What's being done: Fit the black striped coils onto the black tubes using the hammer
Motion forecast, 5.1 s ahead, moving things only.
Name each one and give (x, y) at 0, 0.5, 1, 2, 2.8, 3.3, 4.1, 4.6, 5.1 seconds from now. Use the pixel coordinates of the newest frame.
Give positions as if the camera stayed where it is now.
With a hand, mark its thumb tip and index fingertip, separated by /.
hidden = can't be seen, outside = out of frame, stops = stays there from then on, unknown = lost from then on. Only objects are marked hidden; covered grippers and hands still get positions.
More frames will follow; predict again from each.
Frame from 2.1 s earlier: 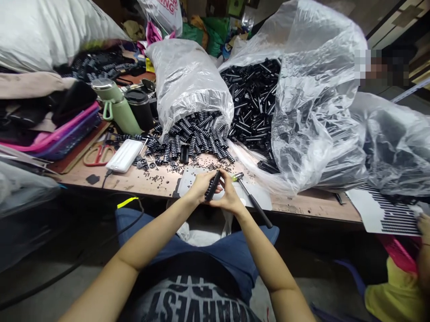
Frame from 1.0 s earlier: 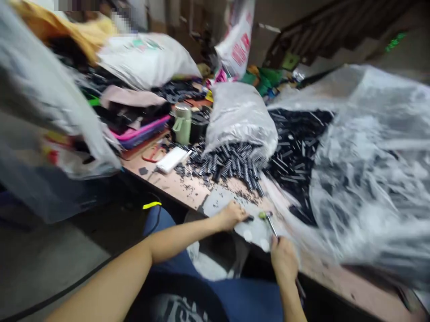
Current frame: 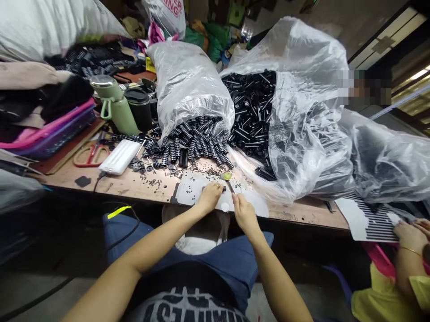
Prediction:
hammer with yellow-green head: (235, 197) (245, 201) (251, 206) (251, 206) (251, 206) (251, 206) (251, 206) (243, 208) (231, 200)
black striped coil: hidden (187, 163) (200, 177) (207, 186) (211, 194) (213, 194) (220, 193) (216, 195) (207, 188)
black tube: hidden hidden (260, 171) (219, 189) (215, 191) (216, 192) (222, 191) (221, 194) (209, 188)
left hand: (219, 197)/(223, 191) (198, 156)/(195, 158) (202, 176)/(198, 177) (214, 170)/(217, 169) (218, 177)/(220, 183) (221, 178)/(222, 184) (216, 196)/(222, 190) (217, 199)/(222, 191) (219, 196)/(223, 189)
right hand: (233, 196)/(232, 203) (248, 187)/(250, 187) (260, 175)/(258, 175) (210, 204)/(225, 168) (207, 208)/(218, 175) (207, 207)/(220, 175) (224, 201)/(230, 187) (241, 205)/(239, 215) (229, 200)/(229, 207)

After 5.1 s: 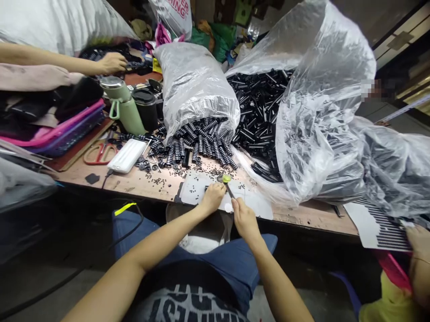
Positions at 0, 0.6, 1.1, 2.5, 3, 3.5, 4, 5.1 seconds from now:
hammer with yellow-green head: (234, 200) (245, 197) (257, 204) stops
black striped coil: hidden (172, 147) (212, 170) hidden (214, 190) (210, 183) (211, 191) (224, 195)
black tube: hidden hidden (257, 168) (225, 197) (236, 192) (236, 203) (236, 203) (227, 193)
left hand: (222, 196)/(226, 189) (179, 146)/(177, 143) (210, 174)/(212, 163) unknown
right hand: (232, 200)/(232, 208) (243, 192)/(245, 194) (259, 171)/(260, 170) (217, 211)/(229, 181) (227, 193)/(231, 186) (225, 210)/(239, 189) (224, 215)/(242, 188) (225, 200)/(233, 185)

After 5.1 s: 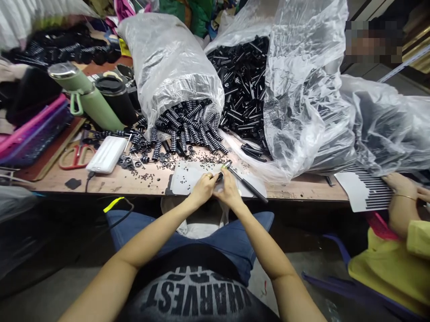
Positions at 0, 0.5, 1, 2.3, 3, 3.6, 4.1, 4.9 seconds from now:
hammer with yellow-green head: (245, 182) (246, 188) (217, 195) (247, 182) stops
black striped coil: (217, 181) (215, 180) (205, 183) hidden hidden hidden hidden hidden
black tube: (220, 178) (219, 179) (207, 183) hidden hidden hidden hidden hidden
black striped coil: hidden hidden hidden (196, 171) (204, 154) (196, 171) (203, 182) (211, 181)
black tube: hidden hidden hidden (249, 150) (213, 157) (231, 178) (209, 181) (216, 180)
left hand: (214, 183)/(219, 174) (211, 182)/(217, 176) (220, 193)/(221, 178) (200, 173)/(199, 171) (215, 156)/(212, 157) (197, 156)/(203, 159) (208, 164)/(212, 165) (208, 183)/(217, 177)
right hand: (218, 186)/(224, 169) (244, 190)/(242, 196) (218, 197)/(219, 202) (254, 154)/(252, 155) (218, 155)/(216, 159) (221, 187)/(232, 169) (202, 200)/(209, 161) (235, 181)/(240, 175)

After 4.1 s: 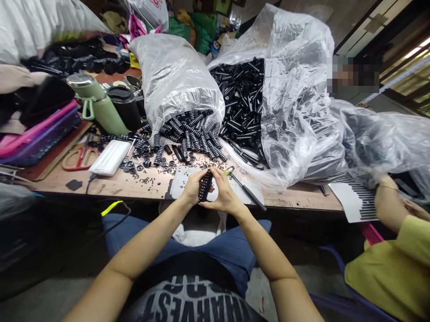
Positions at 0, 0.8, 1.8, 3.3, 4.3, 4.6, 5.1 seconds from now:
hammer with yellow-green head: (247, 191) (243, 189) (231, 189) (243, 193) stops
black striped coil: (203, 187) (210, 186) (214, 193) hidden hidden hidden hidden
black tube: (208, 185) (214, 185) (217, 193) hidden hidden hidden hidden
black striped coil: hidden hidden hidden (202, 171) (207, 190) (207, 190) (209, 183)
black tube: hidden hidden hidden (213, 178) (211, 188) (210, 187) (213, 182)
left hand: (208, 169)/(211, 171) (206, 188)/(215, 182) (214, 191)/(217, 188) (210, 170)/(208, 170) (215, 172)/(216, 178) (214, 173)/(216, 177) (206, 186)/(213, 181)
right hand: (201, 204)/(210, 166) (233, 187)/(237, 182) (230, 189)/(229, 195) (209, 192)/(216, 163) (204, 205)/(215, 171) (204, 202)/(214, 172) (239, 188)/(242, 190)

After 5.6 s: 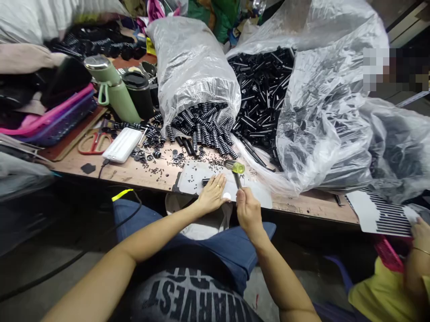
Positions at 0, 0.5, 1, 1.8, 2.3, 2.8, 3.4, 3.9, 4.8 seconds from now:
hammer with yellow-green head: (241, 192) (248, 187) (241, 185) (249, 195) (249, 195) (249, 195) (249, 195) (251, 195) (235, 198)
black striped coil: (207, 182) (217, 184) hidden hidden hidden hidden hidden hidden hidden
black tube: (209, 182) (219, 184) hidden hidden hidden hidden hidden hidden hidden
black striped coil: hidden hidden hidden (172, 137) (191, 150) (210, 178) (217, 182) (217, 183) (207, 186)
left hand: (225, 195)/(225, 179) (218, 182)/(218, 180) (195, 158)/(197, 160) (172, 136)/(168, 137) (197, 144)/(197, 140) (215, 161)/(220, 160) (224, 172)/(226, 169) (213, 184)/(222, 180) (227, 200)/(226, 182)
right hand: (235, 192)/(232, 197) (244, 186)/(244, 191) (238, 182)/(237, 182) (207, 191)/(220, 168) (213, 196)/(223, 171) (209, 201)/(224, 162) (211, 194)/(222, 166) (248, 193)/(248, 196) (229, 199)/(227, 204)

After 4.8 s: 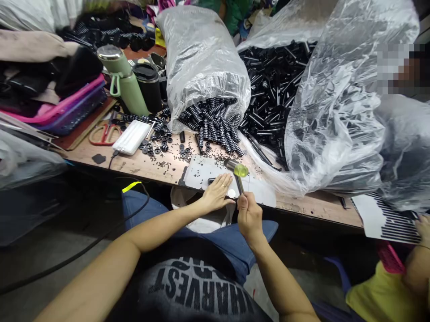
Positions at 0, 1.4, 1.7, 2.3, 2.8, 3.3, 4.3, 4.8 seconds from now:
hammer with yellow-green head: (243, 195) (243, 180) (244, 181) (245, 176) (254, 187) stops
black striped coil: hidden hidden hidden (191, 140) (213, 171) (219, 160) (217, 181) (211, 184)
black tube: hidden hidden hidden hidden (263, 160) (240, 159) (224, 182) (215, 181)
left hand: (231, 197)/(231, 179) (202, 101)/(202, 108) (184, 122)/(181, 119) (189, 142)/(193, 136) (216, 174)/(219, 169) (229, 160)/(225, 160) (225, 162)/(229, 162) (218, 162)/(221, 170)
right hand: (236, 196)/(233, 201) (245, 180)/(251, 181) (244, 180)/(249, 181) (245, 179)/(248, 181) (273, 163)/(270, 162) (239, 170)/(237, 169) (215, 195)/(231, 163) (206, 194)/(219, 163)

